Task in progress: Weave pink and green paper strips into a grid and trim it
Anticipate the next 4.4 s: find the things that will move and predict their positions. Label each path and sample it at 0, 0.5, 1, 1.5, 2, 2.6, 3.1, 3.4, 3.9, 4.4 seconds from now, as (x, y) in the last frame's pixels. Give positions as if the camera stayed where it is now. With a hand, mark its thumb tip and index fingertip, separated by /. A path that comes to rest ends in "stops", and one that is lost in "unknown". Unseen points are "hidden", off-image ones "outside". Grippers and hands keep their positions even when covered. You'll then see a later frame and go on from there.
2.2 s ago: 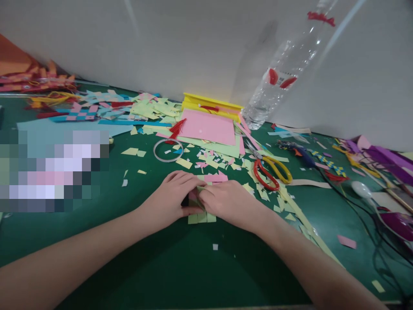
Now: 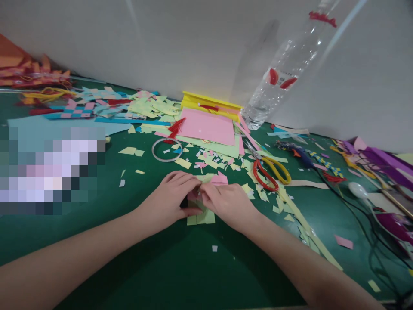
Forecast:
woven pink and green paper strip grid: (198, 201) (199, 200) (203, 197) stops
left hand: (199, 210)/(201, 193) (199, 210)/(201, 192) (200, 208)/(206, 190) (196, 203)/(203, 187) (186, 201)/(192, 173) (188, 199)/(195, 184) (186, 202)/(197, 197) (186, 201)/(199, 197) (186, 202)/(196, 195) (189, 201)/(195, 198)
right hand: (206, 192)/(206, 191) (205, 191)/(205, 192) (223, 184)/(223, 189) (256, 156)/(246, 159) (217, 206)/(212, 176) (214, 202)/(208, 180) (218, 209)/(209, 202) (217, 209)/(206, 200) (217, 208)/(208, 199) (212, 209)/(207, 199)

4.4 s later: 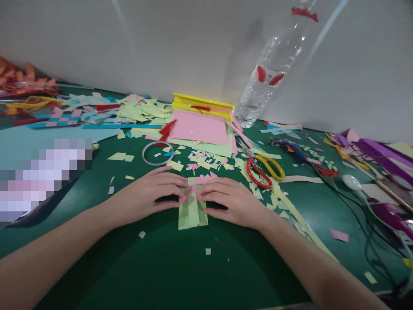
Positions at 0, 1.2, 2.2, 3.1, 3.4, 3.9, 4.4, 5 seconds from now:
woven pink and green paper strip grid: (193, 197) (192, 199) (195, 195) (197, 201) (198, 202) (196, 202) (198, 192) (200, 161)
left hand: (180, 204)/(187, 201) (180, 201)/(183, 202) (177, 201)/(189, 202) (186, 208)/(199, 183) (187, 207)/(200, 194) (180, 200)/(192, 196) (183, 187)/(182, 176) (187, 149)/(191, 149)
right hand: (204, 212)/(199, 202) (204, 209)/(190, 207) (212, 225)/(210, 239) (210, 194)/(206, 174) (213, 191)/(207, 180) (224, 188)/(205, 179) (245, 178)/(207, 178) (206, 157)/(211, 159)

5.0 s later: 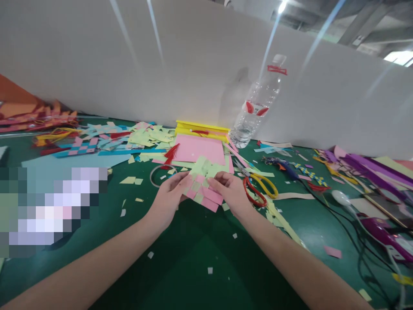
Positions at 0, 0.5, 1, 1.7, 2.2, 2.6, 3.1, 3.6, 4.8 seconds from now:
woven pink and green paper strip grid: (202, 184) (199, 194) (199, 193) (190, 184) (195, 184) (197, 182) (195, 181) (195, 180) (195, 197)
left hand: (191, 175)/(194, 173) (197, 188)/(195, 181) (198, 190)/(197, 192) (187, 178)/(183, 170) (193, 182)/(193, 173) (200, 191)/(199, 187) (199, 190)/(197, 188) (197, 189)/(195, 189) (197, 190)/(194, 189)
right hand: (207, 181)/(211, 182) (203, 190)/(207, 193) (203, 191)/(205, 192) (211, 182)/(216, 174) (206, 187)/(204, 191) (210, 185)/(207, 190) (209, 182)/(207, 187) (208, 183)/(206, 191) (204, 191)/(202, 189)

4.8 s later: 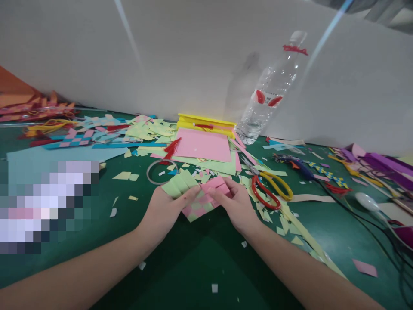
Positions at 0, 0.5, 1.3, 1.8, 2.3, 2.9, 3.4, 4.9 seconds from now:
woven pink and green paper strip grid: (197, 196) (196, 196) (202, 185) (205, 185) (205, 188) (206, 190) (208, 196) (198, 184)
left hand: (199, 187)/(196, 186) (199, 186)/(195, 191) (197, 183)/(198, 182) (199, 188)/(200, 194) (197, 185)/(199, 187) (199, 188)/(200, 191) (199, 195)/(204, 199) (198, 187)/(194, 183)
right hand: (208, 188)/(206, 187) (209, 188)/(206, 191) (220, 179)/(215, 179) (216, 183)/(219, 171) (214, 185)/(215, 192) (217, 186)/(224, 165) (224, 186)/(220, 180) (204, 199)/(198, 203)

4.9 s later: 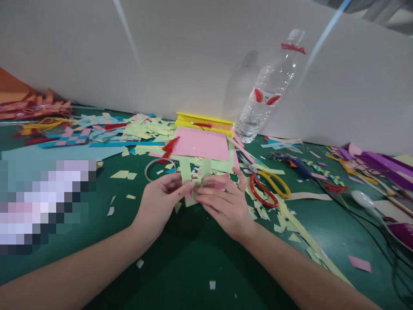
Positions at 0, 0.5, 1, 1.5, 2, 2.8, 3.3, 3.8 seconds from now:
woven pink and green paper strip grid: (196, 183) (198, 183) (206, 194) (207, 212) (205, 192) (200, 195) stops
left hand: (196, 186)/(192, 181) (192, 179)/(189, 172) (199, 186)/(198, 170) (205, 200)/(209, 184) (201, 184)/(203, 179) (194, 186)/(187, 198) (199, 191)/(190, 202) (200, 190)/(180, 206)
right hand: (202, 197)/(196, 201) (213, 188)/(219, 169) (213, 179)/(208, 182) (208, 208)/(207, 204) (214, 184)/(211, 178) (213, 185)/(208, 180) (210, 194)/(205, 182) (209, 195)/(206, 184)

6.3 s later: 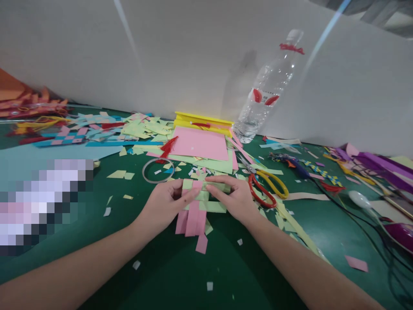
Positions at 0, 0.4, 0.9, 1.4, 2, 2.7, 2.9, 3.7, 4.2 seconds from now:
woven pink and green paper strip grid: (197, 201) (197, 202) (198, 207) (197, 211) (197, 214) stops
left hand: (199, 191)/(192, 198) (200, 188)/(194, 195) (199, 188)/(196, 186) (201, 191)/(200, 188) (200, 192)/(198, 192) stops
right hand: (207, 187)/(203, 183) (208, 186)/(204, 183) (208, 186)/(205, 185) (204, 191)/(204, 190) (205, 192)/(204, 192) (203, 195)/(204, 195) (202, 196)/(204, 197) (200, 203)/(201, 192) (201, 199)/(203, 193)

